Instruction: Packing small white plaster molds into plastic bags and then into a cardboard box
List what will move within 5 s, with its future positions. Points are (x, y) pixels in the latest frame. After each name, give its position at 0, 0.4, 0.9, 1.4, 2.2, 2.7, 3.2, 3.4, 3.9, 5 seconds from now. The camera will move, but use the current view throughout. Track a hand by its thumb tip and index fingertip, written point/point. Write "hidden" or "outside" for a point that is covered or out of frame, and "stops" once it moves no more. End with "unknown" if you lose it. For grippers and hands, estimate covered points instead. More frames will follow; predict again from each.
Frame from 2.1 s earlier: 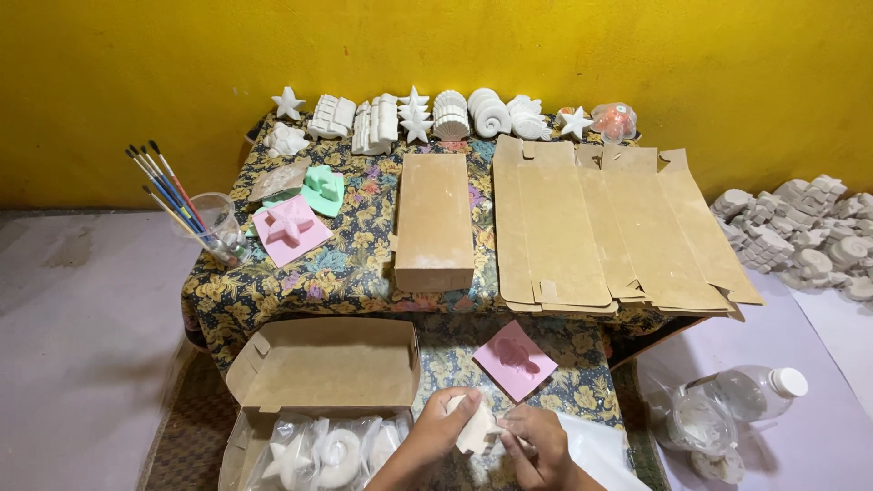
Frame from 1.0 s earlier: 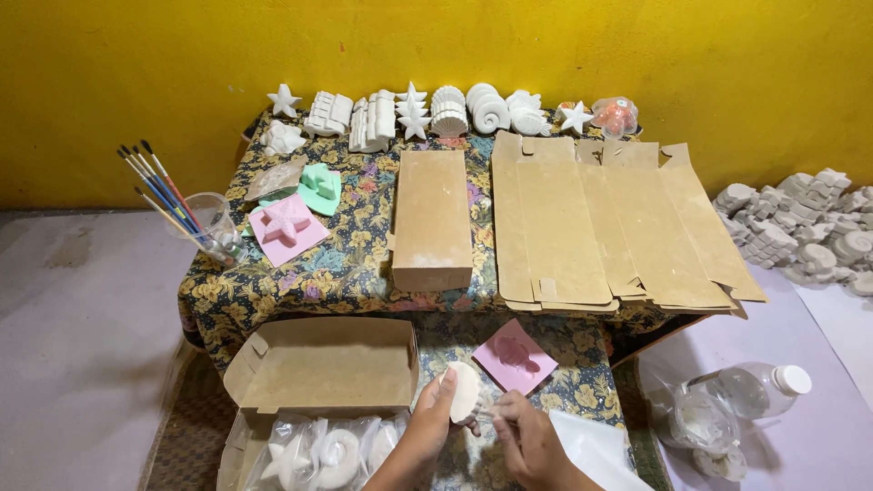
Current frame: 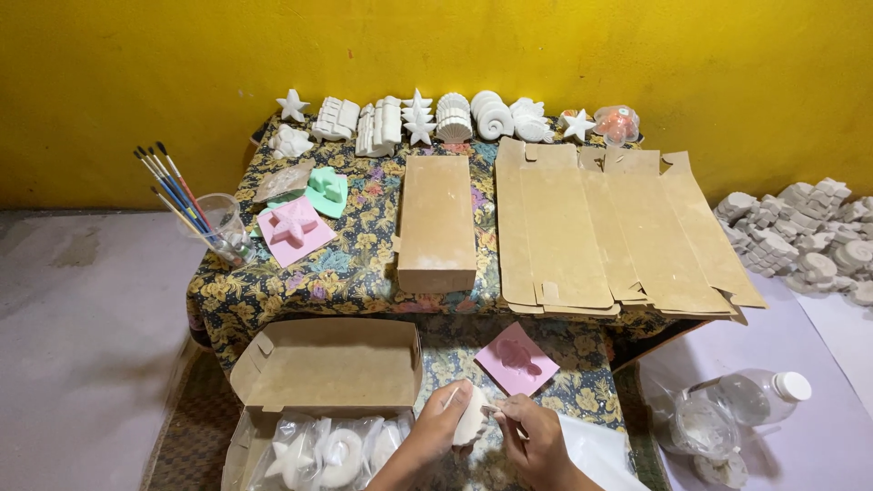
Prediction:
white plaster scallop shell: (469, 415) (470, 419) (471, 428) (472, 429) (465, 414) (482, 430) (473, 394) (469, 388) stops
small thin scraping tool: (496, 411) (495, 414) (498, 420) (498, 417) (511, 430) (520, 438) (501, 394) (491, 394) (493, 388) (495, 385)
left hand: (466, 381)/(470, 380) (465, 382)/(481, 399) (471, 387)/(479, 419) (478, 390)/(488, 425) (452, 376)/(471, 389) (473, 388)/(498, 408) (451, 372)/(482, 351) (448, 373)/(479, 356) (450, 377)/(470, 354) (456, 383)/(467, 360)
right hand: (497, 416)/(496, 417) (495, 420)/(495, 420) (497, 421)/(497, 421) (498, 420)/(499, 422) (468, 465)/(458, 433) (495, 436)/(489, 416) (511, 408)/(506, 397) (503, 420)/(505, 406) (501, 415)/(502, 399) (506, 410)/(508, 400)

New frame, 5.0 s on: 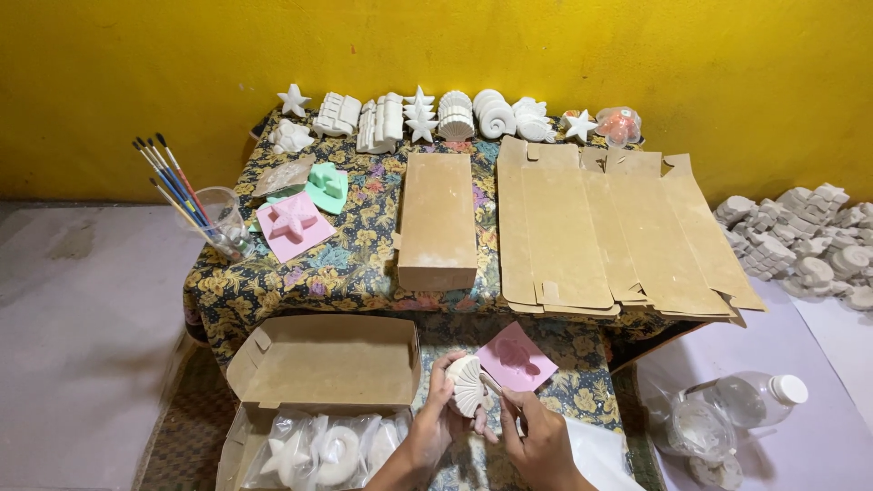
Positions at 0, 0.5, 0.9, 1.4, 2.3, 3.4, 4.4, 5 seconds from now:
white plaster scallop shell: (465, 385) (483, 400) (467, 390) (466, 387) (481, 401) (472, 407) (467, 398) (457, 389)
small thin scraping tool: (492, 385) (504, 386) (489, 391) (490, 391) (501, 386) (492, 391) (471, 406) (483, 391)
left hand: (454, 382)/(465, 359) (472, 393)/(484, 372) (456, 384)/(468, 362) (457, 385)/(467, 361) (469, 391)/(482, 373) (456, 375)/(492, 393) (448, 371)/(482, 375) (435, 369)/(471, 365)
right hand: (503, 410)/(506, 399) (511, 404)/(513, 394) (501, 411)/(503, 400) (503, 410)/(503, 396) (509, 406)/(514, 397) (502, 411)/(502, 403) (493, 424)/(479, 403) (498, 415)/(493, 404)

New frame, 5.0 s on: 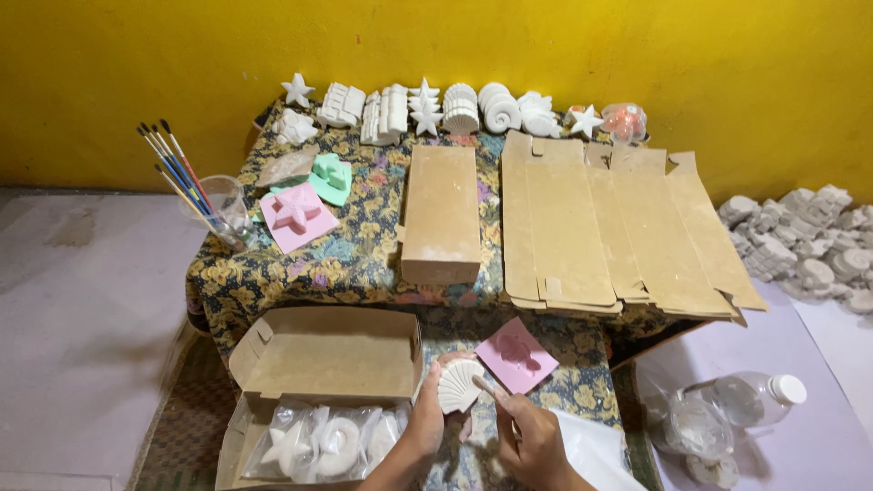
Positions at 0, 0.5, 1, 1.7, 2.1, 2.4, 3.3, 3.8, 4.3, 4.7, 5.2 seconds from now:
white plaster scallop shell: (460, 385) (458, 385) (459, 382) (467, 386) (469, 392) (471, 394) (470, 392) (464, 399) (471, 409) (475, 401) (474, 400)
small thin scraping tool: (486, 387) (474, 404) (476, 402) (488, 380) (473, 401) (474, 401) (505, 377) (490, 406) (499, 393) (513, 384) (489, 397)
left hand: (438, 365)/(473, 361) (434, 363)/(469, 360) (433, 365)/(468, 359) (442, 367)/(477, 364) (443, 369)/(478, 370) (448, 371)/(481, 373) (448, 368)/(488, 373) (458, 372)/(475, 401) (466, 377)/(481, 406) (467, 382)/(469, 379) (464, 377)/(474, 372)
right hand: (500, 412)/(495, 401) (494, 418)/(483, 403) (488, 423)/(480, 404) (500, 411)/(488, 387) (488, 424)/(483, 400) (494, 413)/(478, 390) (511, 396)/(507, 383) (500, 417)/(497, 409) (508, 414)/(508, 400) (517, 401)/(519, 382) (500, 415)/(495, 401)

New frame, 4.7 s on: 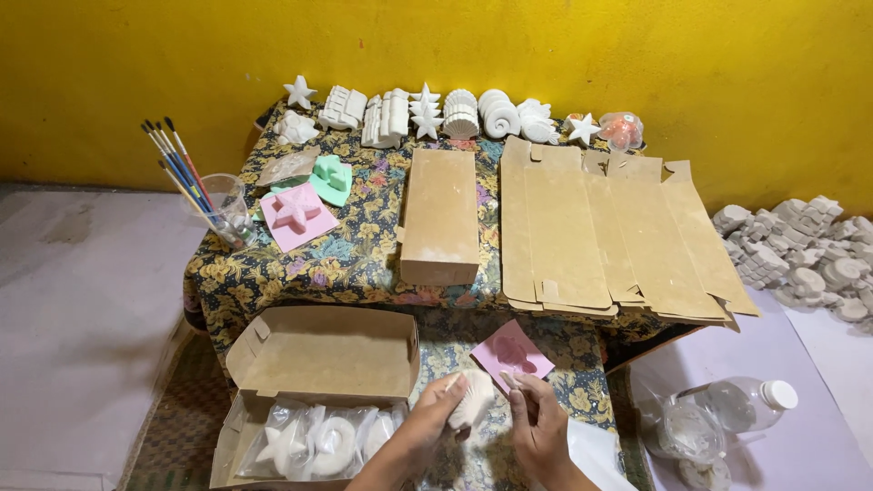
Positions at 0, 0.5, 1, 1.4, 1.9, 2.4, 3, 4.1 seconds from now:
small thin scraping tool: (510, 382) (486, 394) (479, 411) (490, 391) (505, 408) (485, 397) (489, 399) (482, 423)
left hand: (464, 378)/(466, 376) (462, 373)/(471, 370) (466, 374)/(477, 379) (469, 375)/(483, 382) (476, 387)/(478, 379) stops
right hand: (514, 399)/(516, 379) (496, 411)/(492, 397) (490, 418)/(487, 407) (496, 411)/(491, 394) (482, 435)/(507, 393) (495, 416)/(493, 408) (498, 415)/(499, 410) (486, 430)/(487, 423)

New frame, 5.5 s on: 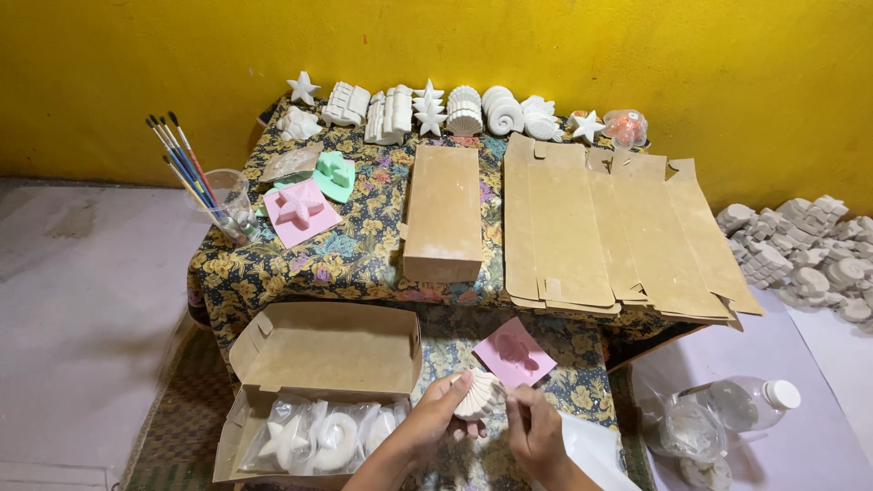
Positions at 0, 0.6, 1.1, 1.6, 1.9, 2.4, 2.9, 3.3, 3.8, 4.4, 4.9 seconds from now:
white plaster scallop shell: (476, 394) (475, 389) (476, 392) (477, 398) (478, 400) (482, 371) (477, 378) (478, 377) (478, 378) (473, 376) (470, 372)
small thin scraping tool: (505, 391) (500, 393) (489, 413) (503, 397) (505, 392) (506, 373) (499, 381) (496, 382) (507, 368) (483, 385) (489, 381)
left hand: (474, 373)/(485, 391) (469, 368)/(487, 386) (469, 371)/(483, 391) (474, 373)/(486, 398) (478, 381)/(491, 398) (468, 369)/(478, 360) (463, 371)/(472, 352) (467, 376)/(470, 354) (464, 372)/(477, 357) (457, 373)/(467, 347) (454, 372)/(463, 344)
right hand: (509, 404)/(505, 405) (504, 411)/(503, 415) (497, 420)/(499, 425) (508, 411)/(507, 403) (511, 407)/(512, 406) (514, 394)/(514, 376) (509, 395)/(508, 390) (507, 393)/(509, 383) (516, 382)/(523, 376) (499, 408)/(494, 403) (497, 408)/(495, 394)

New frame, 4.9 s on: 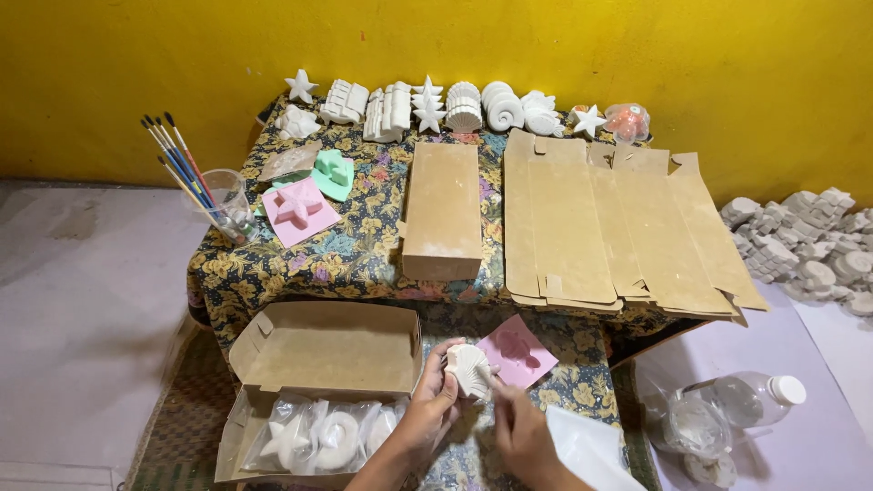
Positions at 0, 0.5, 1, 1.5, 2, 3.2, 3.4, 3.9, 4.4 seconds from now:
white plaster scallop shell: (469, 371) (468, 369) (473, 375) (479, 380) (468, 395) (469, 399) (480, 395) (470, 391) (469, 387)
small thin scraping tool: (488, 379) (488, 380) (476, 394) (484, 390) (487, 389) (492, 385) (500, 386) (485, 376) (464, 406)
left hand: (452, 371)/(462, 343) (452, 371)/(459, 342) (458, 375)/(469, 347) (465, 377)/(474, 351) (457, 366)/(474, 375) (468, 382)/(481, 381) (491, 410)/(488, 373) (454, 362)/(487, 411) (449, 359)/(487, 403)
right hand: (497, 406)/(495, 393) (494, 401)/(492, 396) (494, 405)/(484, 385) (496, 403)/(494, 394) (487, 413)/(486, 396) (496, 403)/(495, 400) (500, 401)/(496, 397) (496, 398)/(493, 399) (487, 419)/(480, 417)

